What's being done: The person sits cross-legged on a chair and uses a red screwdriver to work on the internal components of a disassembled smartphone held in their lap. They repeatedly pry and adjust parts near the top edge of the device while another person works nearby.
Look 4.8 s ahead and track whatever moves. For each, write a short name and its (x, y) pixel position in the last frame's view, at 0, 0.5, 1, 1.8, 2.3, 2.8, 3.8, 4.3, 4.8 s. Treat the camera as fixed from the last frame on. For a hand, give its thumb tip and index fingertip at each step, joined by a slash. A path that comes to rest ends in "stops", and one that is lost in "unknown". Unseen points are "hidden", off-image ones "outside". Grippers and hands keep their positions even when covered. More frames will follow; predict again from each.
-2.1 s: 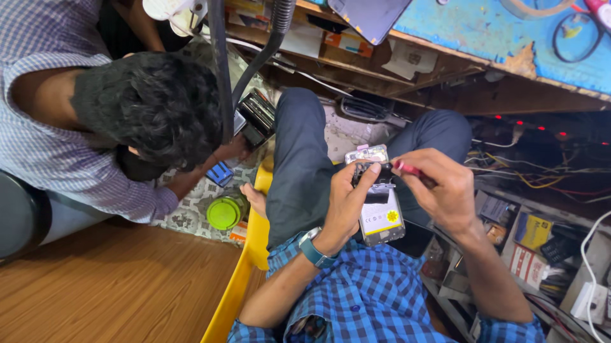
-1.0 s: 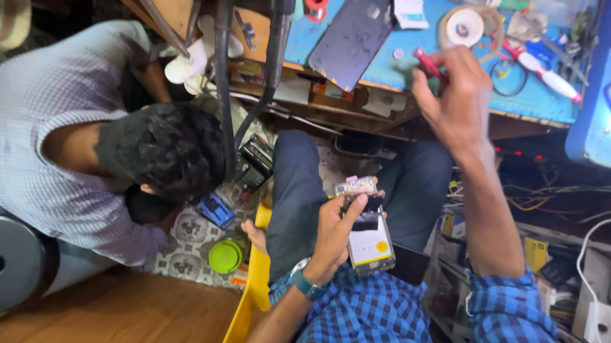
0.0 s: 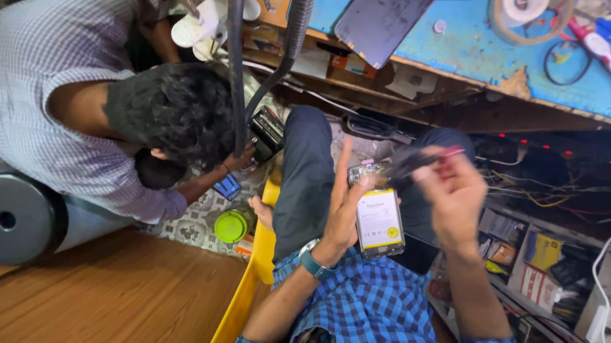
red screwdriver: (447, 160) (439, 175) (418, 176) (421, 170) (420, 169) (417, 170) (475, 93) (460, 26) (457, 19)
black inner phone cover plate: (406, 167) (385, 178) (376, 179) (381, 182) (379, 183) (377, 181) (371, 183) stops
left hand: (371, 182)/(357, 147) (358, 176)/(371, 161) (368, 180)/(376, 164) (371, 175)/(382, 170) (375, 178)/(380, 172) (375, 175)/(378, 174) (371, 174)/(368, 180) stops
right hand: (415, 174)/(425, 158) (410, 182)/(420, 158) (392, 183)/(405, 157) (400, 176)/(398, 173) (398, 176)/(397, 174) (405, 178)/(397, 172) (463, 106)/(464, 96) (464, 30)/(466, 25) (458, 25)/(465, 19)

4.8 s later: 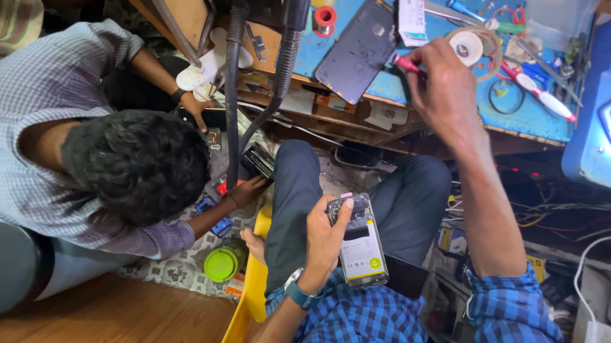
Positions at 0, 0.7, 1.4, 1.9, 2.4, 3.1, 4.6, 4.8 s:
red screwdriver: (408, 65) (417, 54) (429, 73) (418, 71) (409, 73) (395, 199) (412, 196) (406, 203)
left hand: (351, 202)/(347, 209) (353, 203)/(349, 210) (352, 202)/(347, 211) (352, 203)/(350, 205) (354, 206)/(351, 207) (363, 206)/(356, 209) stops
right hand: (409, 69)/(414, 65) (399, 66)/(416, 63) (420, 85)/(426, 75) (416, 84)/(428, 77) (415, 92)/(423, 83) (379, 209)/(382, 199) (395, 198)/(440, 183) (391, 202)/(429, 193)

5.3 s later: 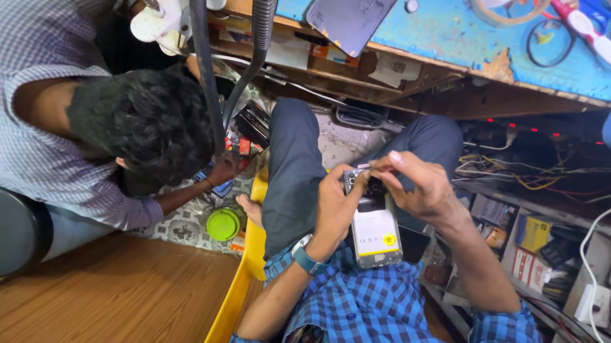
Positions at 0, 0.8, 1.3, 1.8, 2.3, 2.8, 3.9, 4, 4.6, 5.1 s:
opened smartphone with white battery: (373, 219) (373, 222) (374, 201) (377, 194) (357, 207) (354, 208) (354, 197) (355, 197) (352, 194) (351, 191)
red screwdriver: (382, 166) (385, 169) (424, 163) (431, 166) outside outside (468, 9) (473, 10) (470, 8) (468, 70)
black inner phone cover plate: (368, 185) (369, 187) (373, 178) (376, 175) (349, 176) (344, 178) (337, 168) (338, 168) (342, 163) (343, 163)
left hand: (368, 174)/(364, 179) (369, 174)/(366, 181) (376, 173)/(376, 168) (375, 179)/(376, 166) (351, 180)/(350, 164) (345, 182)/(346, 167) (344, 180)/(349, 167) (345, 182)/(347, 165) (347, 186)/(346, 164) (350, 186)/(346, 158)
right hand: (378, 178)/(395, 150) (381, 181)/(395, 156) (403, 173)/(404, 155) (399, 171)/(400, 165) (417, 10)/outside (428, 10)/outside (453, 27)/(451, 12) (455, 24)/(458, 7) (455, 26)/(463, 17) (452, 68)/(461, 72)

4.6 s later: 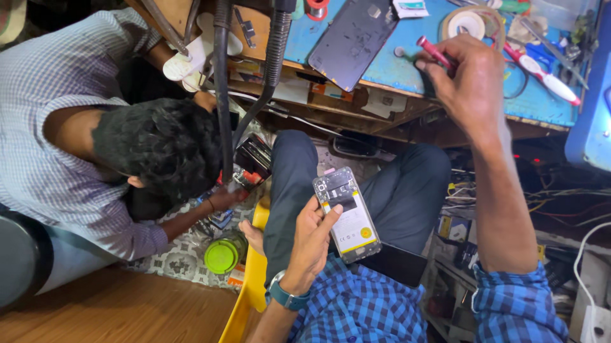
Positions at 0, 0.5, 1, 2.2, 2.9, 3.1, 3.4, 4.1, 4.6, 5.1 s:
opened smartphone with white battery: (347, 215) (346, 211) (352, 218) (361, 211) (357, 220) (358, 220) (361, 219) (361, 217) (368, 224) (363, 225)
red screwdriver: (435, 53) (438, 102) (391, 202) (410, 208) (434, 202) (424, 189) (421, 190) (398, 200) (391, 191) (385, 190)
black inner phone cover plate: (336, 187) (338, 186) (347, 191) (365, 201) (348, 193) (348, 192) (350, 191) (353, 189) (357, 197) (351, 197)
left hand: (342, 207)/(340, 188) (345, 207)/(339, 182) (356, 200)/(349, 185) (371, 213)/(353, 217) (359, 202)/(349, 183) (360, 201)/(349, 183) (362, 202)/(350, 183) (364, 200)/(353, 184) (365, 204)/(359, 192) (360, 205)/(351, 188)
right hand: (426, 67)/(431, 60) (425, 101)/(433, 104) (379, 199)/(378, 196) (384, 204)/(388, 201) (407, 185)/(422, 175) (405, 194)/(471, 186) (401, 191)/(460, 189) (384, 196)/(424, 198) (377, 196)/(399, 180) (374, 197)/(396, 183)

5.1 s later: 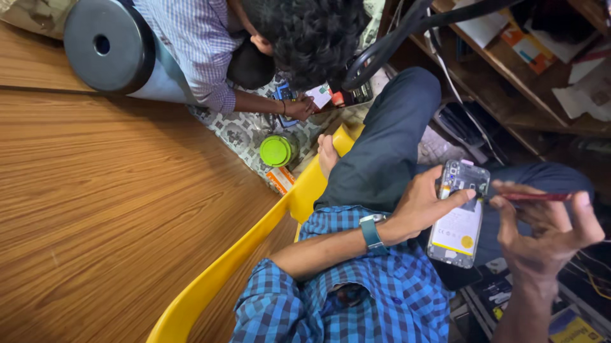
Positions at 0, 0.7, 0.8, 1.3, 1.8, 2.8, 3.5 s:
opened smartphone with white battery: (458, 213) (438, 210) (451, 215) (466, 197) (465, 196) (465, 199) (462, 210)
red screwdriver: (535, 197) (496, 199) (546, 193) outside outside outside (497, 223)
black inner phone cover plate: (466, 180) (447, 176) (462, 181) (485, 166) (482, 166) (484, 165) (489, 184)
left hand: (473, 194)/(470, 172) (456, 191)/(456, 171) (465, 193)/(468, 173) (463, 184)/(472, 165) (450, 167)/(464, 164) (453, 164)/(469, 164) (464, 182)/(479, 184)
right hand: (503, 195)/(572, 198) (484, 195)/(527, 190) (537, 191)/(604, 185) outside outside outside (504, 203)/(506, 190)

